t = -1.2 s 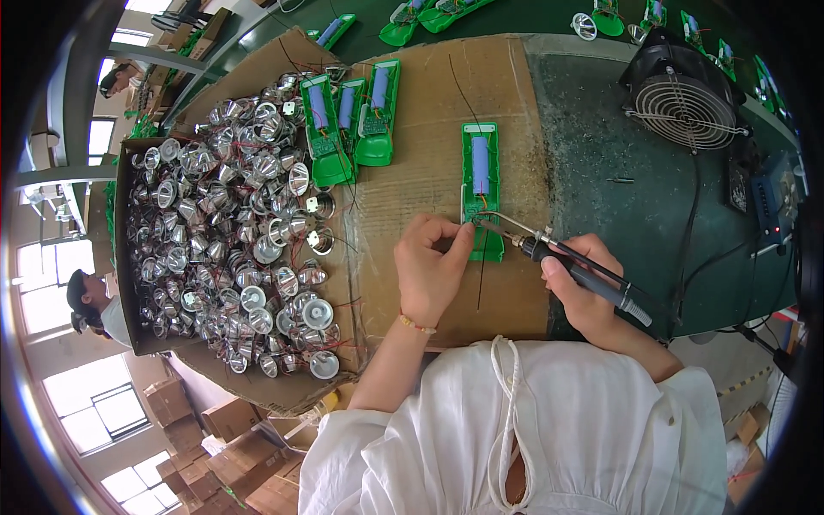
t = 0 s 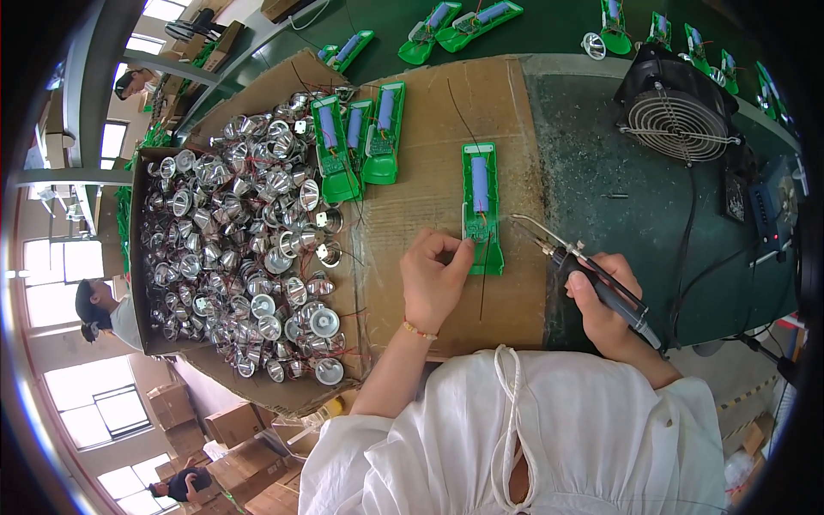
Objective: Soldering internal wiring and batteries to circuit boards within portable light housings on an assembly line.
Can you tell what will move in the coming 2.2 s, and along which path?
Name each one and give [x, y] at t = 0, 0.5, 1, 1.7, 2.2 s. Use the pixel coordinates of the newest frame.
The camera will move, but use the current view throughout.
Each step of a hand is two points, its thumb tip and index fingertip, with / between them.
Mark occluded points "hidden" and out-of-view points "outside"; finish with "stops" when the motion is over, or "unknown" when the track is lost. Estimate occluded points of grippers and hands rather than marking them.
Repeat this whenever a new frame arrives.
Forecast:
soldering iron with solder feed tube: [597, 283] [625, 275] [633, 271] [658, 249] [620, 292]
green light housing with battery: [482, 209] [542, 72] [558, 32] stops
silver reflector cup: hidden [525, 118] [538, 60] stops
green light housing with battery: [429, 32] [429, 32] [474, 92] [484, 228] [484, 228]
left hand: [465, 240]/[459, 248] [520, 93]/[511, 96] [493, 143]/[481, 145] [333, 269]/[331, 269] [466, 252]/[463, 250]
right hand: [572, 277]/[583, 267] [596, 259]/[606, 254] [602, 256]/[609, 250] [634, 232]/[632, 228] [584, 277]/[593, 264]

